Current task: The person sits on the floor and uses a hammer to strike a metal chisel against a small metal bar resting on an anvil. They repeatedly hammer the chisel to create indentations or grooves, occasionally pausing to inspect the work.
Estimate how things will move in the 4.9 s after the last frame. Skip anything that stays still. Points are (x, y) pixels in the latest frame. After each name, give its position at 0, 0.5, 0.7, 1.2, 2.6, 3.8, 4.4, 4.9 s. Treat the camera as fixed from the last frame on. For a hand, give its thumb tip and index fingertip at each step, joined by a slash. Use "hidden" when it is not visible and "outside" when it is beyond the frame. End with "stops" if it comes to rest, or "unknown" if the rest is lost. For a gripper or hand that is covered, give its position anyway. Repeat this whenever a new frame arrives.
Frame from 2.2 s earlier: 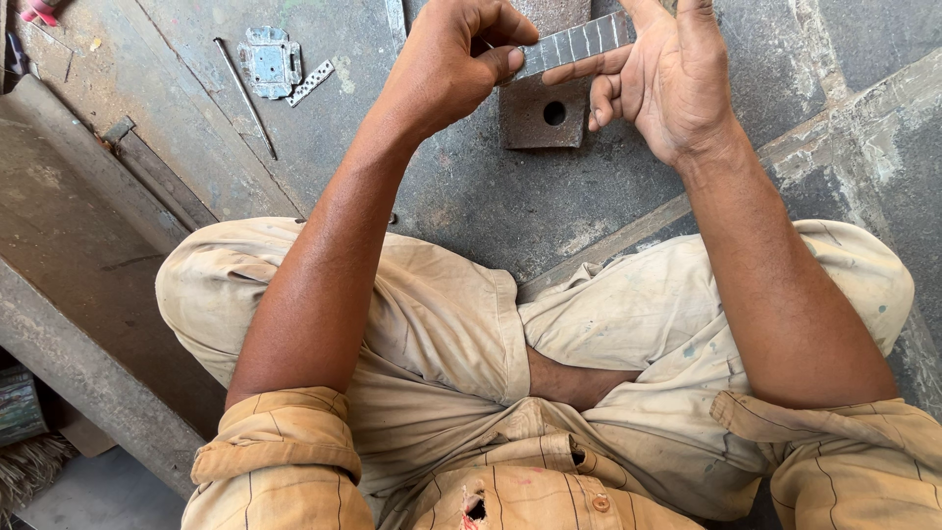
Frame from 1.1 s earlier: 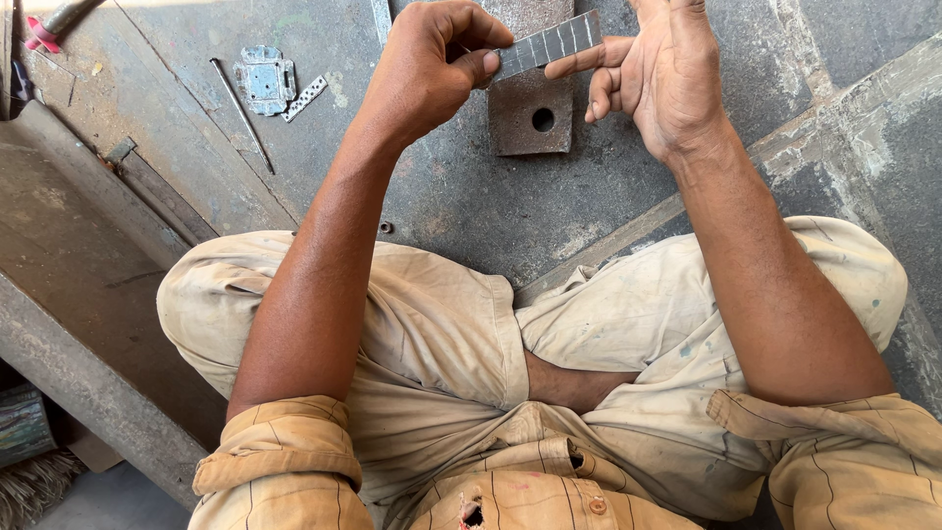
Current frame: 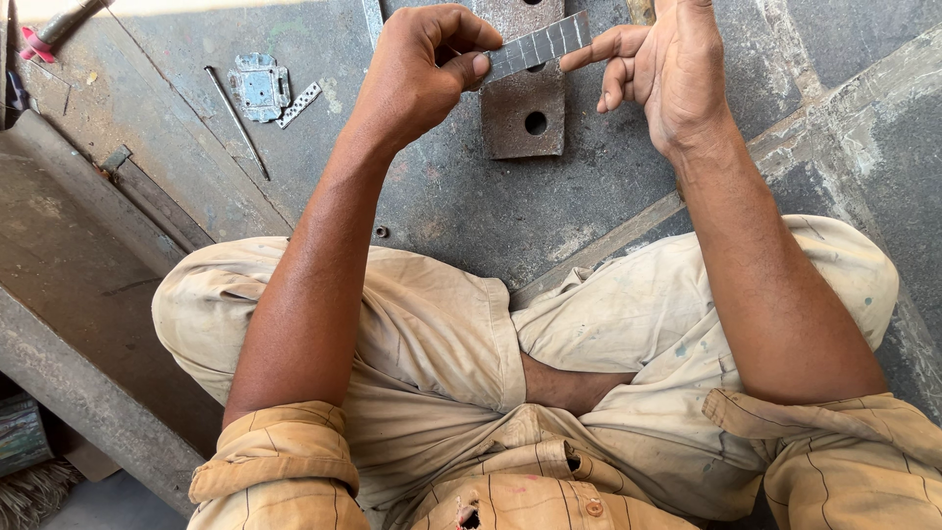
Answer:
flat metal bar with white marks: (534, 49) (540, 35) (530, 28) (547, 45) (550, 55) stops
left hand: (486, 58)/(495, 41) (485, 51)/(495, 32) (479, 44)/(492, 21) (487, 61)/(507, 36) (499, 61)/(496, 74) stops
right hand: outside (662, 7)/outside (637, 29)/outside (634, 41)/outside (630, 40)/(579, 6) (642, 36)/(563, 28) (638, 44)/(553, 54) (644, 40)/(558, 63)

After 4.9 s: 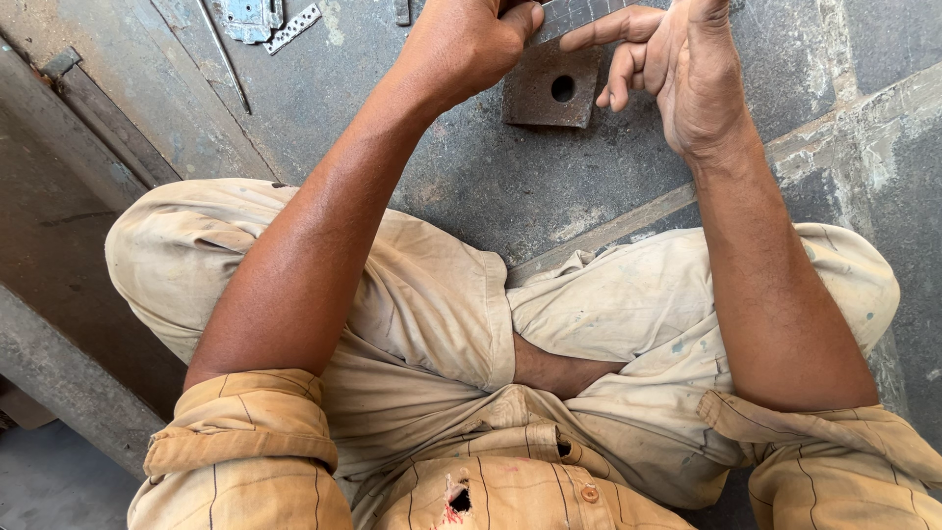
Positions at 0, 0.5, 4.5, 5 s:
flat metal bar with white marks: (589, 12) (578, 18) (528, 83) (527, 81)
right hand: (722, 5)/(603, 22) (720, 4)/(599, 32) (632, 56)/(546, 84) (637, 57)/(550, 81)

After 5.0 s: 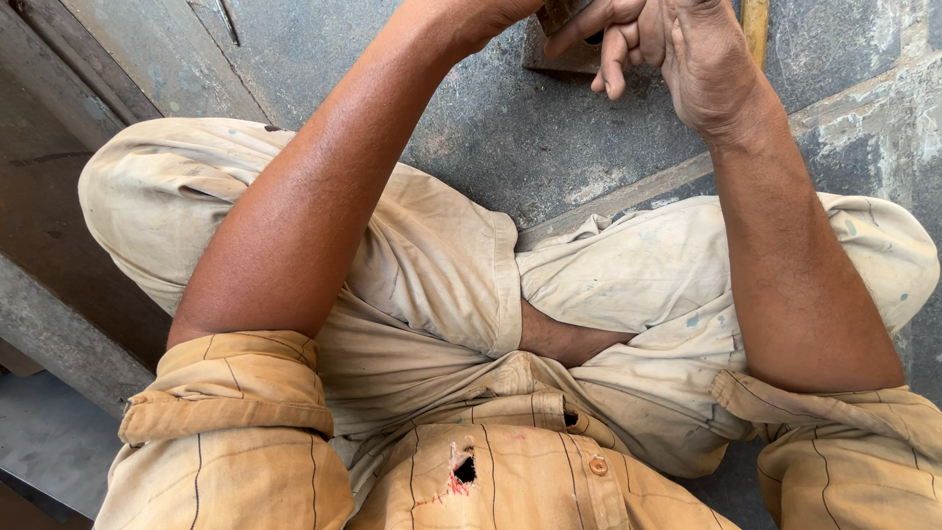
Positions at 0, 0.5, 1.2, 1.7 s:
flat metal bar with white marks: (558, 13) outside outside outside
right hand: outside/(583, 15) outside outside (566, 64)/outside

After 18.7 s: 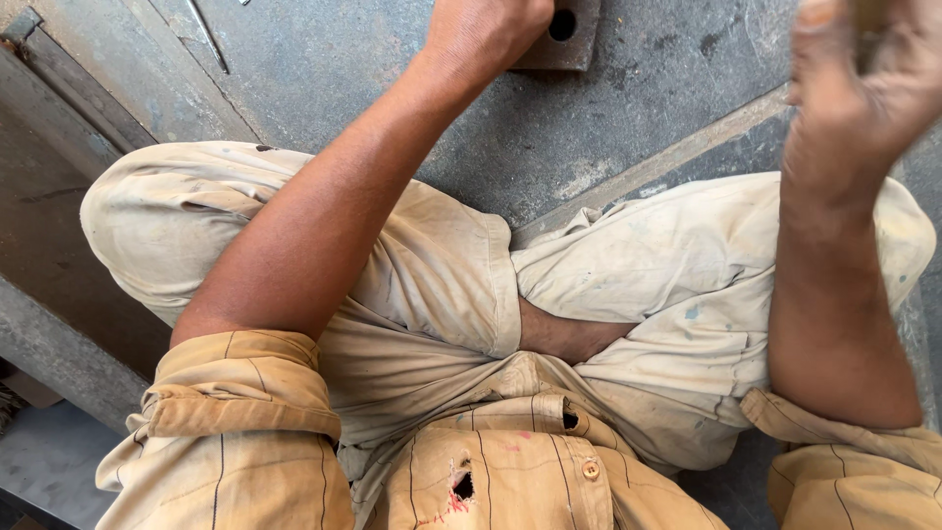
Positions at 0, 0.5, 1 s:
wooden-handled hammer: (871, 26) (750, 10) (805, 10)
right hand: (821, 21)/(815, 29) (701, 42)/outside (750, 19)/outside

